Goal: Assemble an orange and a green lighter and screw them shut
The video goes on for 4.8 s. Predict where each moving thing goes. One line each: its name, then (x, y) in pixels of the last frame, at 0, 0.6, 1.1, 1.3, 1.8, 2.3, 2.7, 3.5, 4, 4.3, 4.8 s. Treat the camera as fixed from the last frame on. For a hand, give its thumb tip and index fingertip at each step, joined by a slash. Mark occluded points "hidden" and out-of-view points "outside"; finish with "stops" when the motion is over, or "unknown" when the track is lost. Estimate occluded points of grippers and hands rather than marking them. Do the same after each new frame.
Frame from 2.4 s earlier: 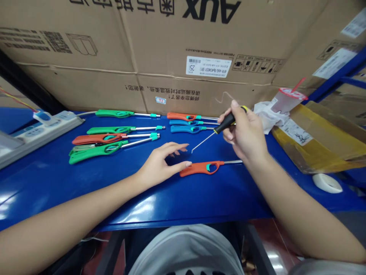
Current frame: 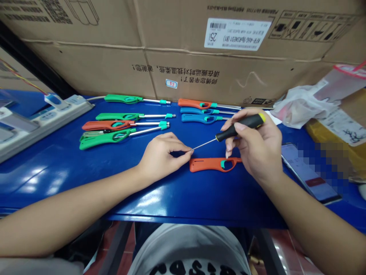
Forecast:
black and yellow screwdriver: (227, 133) (235, 136) (225, 147) (224, 149) (223, 150) (222, 149) (222, 149) (223, 149) (219, 148) (207, 144) (204, 144)
tiny silver screw: (192, 150) (200, 160) (197, 168) (196, 169) (196, 169) (198, 169) (197, 169) (198, 168) hidden hidden hidden
left hand: (193, 152)/(194, 152) (200, 176)/(199, 158) (202, 177)/(201, 166) stops
right hand: (233, 123)/(238, 120) (246, 119)/(241, 113) (222, 143)/(220, 129) (222, 144)/(219, 130) (220, 148)/(218, 133) (216, 148)/(215, 132) (218, 151)/(216, 132) (216, 153)/(217, 134) (207, 152)/(213, 122) (209, 151)/(192, 115) (205, 145)/(189, 126)

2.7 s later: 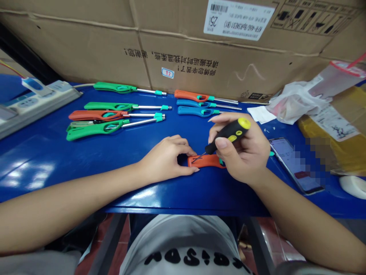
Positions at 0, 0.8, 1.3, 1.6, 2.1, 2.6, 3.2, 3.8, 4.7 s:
orange utility lighter: (215, 161) (215, 161) (211, 161) (213, 162) (216, 162) (212, 163) (216, 163) (204, 163) (195, 165)
black and yellow screwdriver: (219, 141) (219, 141) (216, 139) (204, 135) (200, 135) (204, 137) (204, 141) (207, 134) (205, 141)
right hand: (215, 142)/(214, 123) (213, 145)/(215, 125) (203, 144)/(211, 111) (206, 142)/(189, 104) (201, 136)/(185, 116) (205, 135)/(191, 121) (213, 140)/(187, 121) (192, 137)/(192, 121) (197, 153)/(184, 136)

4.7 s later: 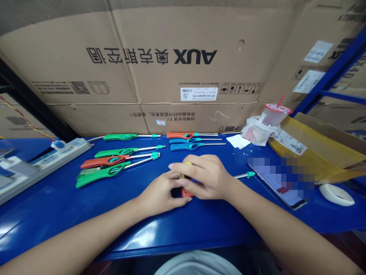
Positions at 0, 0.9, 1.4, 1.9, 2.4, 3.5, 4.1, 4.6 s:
orange utility lighter: (188, 193) (196, 190) (198, 190) (200, 189) (203, 188) (199, 190) stops
right hand: (181, 180)/(171, 170) (186, 175)/(168, 159) (180, 176)/(174, 162) (184, 175)/(173, 163) (188, 168)/(170, 149) (183, 177)/(175, 163) (186, 175)/(173, 165) (182, 181)/(177, 170)

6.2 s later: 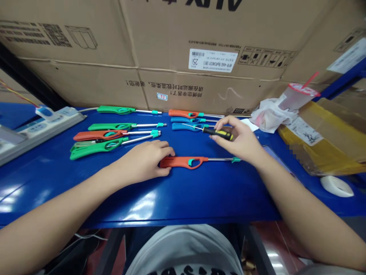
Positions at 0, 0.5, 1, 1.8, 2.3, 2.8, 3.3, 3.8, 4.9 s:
orange utility lighter: (188, 162) (190, 161) (183, 143) (177, 145) (187, 157) (187, 155) (187, 156) (188, 150) (190, 150)
black and yellow screwdriver: (212, 131) (211, 141) stops
left hand: (169, 168)/(174, 158) (180, 165)/(182, 159) (174, 144)/(174, 145) (175, 146)/(170, 147) (186, 161)/(182, 163) (188, 153)/(182, 163) (188, 154)/(182, 165) (181, 155)/(184, 145) (180, 157)/(186, 146)
right hand: (211, 136)/(217, 131) (214, 143)/(205, 141) (213, 147)/(211, 145) (219, 149)/(214, 150) (201, 165)/(195, 162) (205, 157)/(206, 159) (204, 157)/(205, 159) (206, 151)/(203, 148) (207, 150)/(204, 148)

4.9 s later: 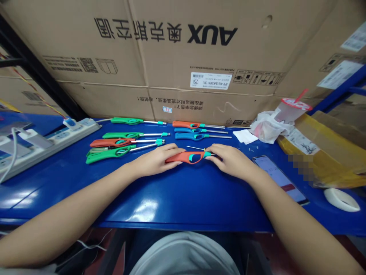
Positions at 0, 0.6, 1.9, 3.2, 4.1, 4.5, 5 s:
orange utility lighter: (190, 157) (192, 131) stops
black and yellow screwdriver: (201, 149) (209, 150) (213, 147) stops
green lighter cover half: (110, 154) (110, 154) (129, 157) (191, 175) (191, 194) (194, 181) (194, 181)
green lighter base half: hidden hidden hidden (191, 171) (194, 173) (194, 173) (191, 162)
lighter mechanism with metal tube: hidden hidden (176, 164) hidden (189, 175) (189, 175) (189, 163)
teal lighter trigger: hidden hidden hidden hidden (197, 177) (197, 177) (197, 166)
left hand: (181, 164)/(187, 154) (187, 133)/(188, 130) (175, 167)/(180, 160) (182, 179)/(188, 172) (179, 194)/(176, 198) (183, 178)/(178, 175) (181, 169)/(181, 162)
right hand: (207, 158)/(204, 156) (211, 152)/(207, 148) (217, 149)/(213, 145) (205, 178)/(205, 176) (210, 201)/(226, 202) (208, 179)/(225, 177) (203, 169)/(202, 163)

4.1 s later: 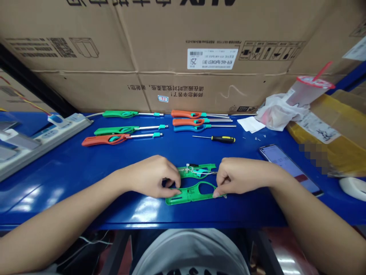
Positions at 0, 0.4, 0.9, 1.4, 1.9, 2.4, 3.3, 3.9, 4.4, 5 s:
green lighter cover half: (193, 194) (195, 178) stops
green lighter base half: (196, 168) (196, 168) (191, 157) (193, 156) (191, 148) stops
lighter mechanism with metal tube: (190, 171) (190, 171) (190, 157) (190, 161) (189, 162) (189, 164) (189, 165) (189, 165) (189, 165) (190, 161)
teal lighter trigger: (200, 173) (200, 173) (199, 160) (200, 161) (201, 161) (199, 163) (211, 161) (216, 156) hidden hidden
left hand: (179, 192)/(177, 196) (184, 174)/(179, 171) (181, 164)/(181, 156) (180, 163)/(186, 153) (177, 152)/(182, 148) (181, 165)/(179, 164) (180, 167)/(182, 164) (178, 155)/(186, 151) (183, 165)/(185, 161) (184, 161)/(186, 160)
right hand: (215, 197)/(231, 198) (211, 174)/(230, 170) (205, 163)/(204, 156) (208, 161)/(209, 159) (209, 148)/(207, 144) (200, 166)/(199, 166) (206, 167)/(206, 162) (212, 162)/(211, 162) (205, 164)/(201, 164) (199, 170)/(197, 167)

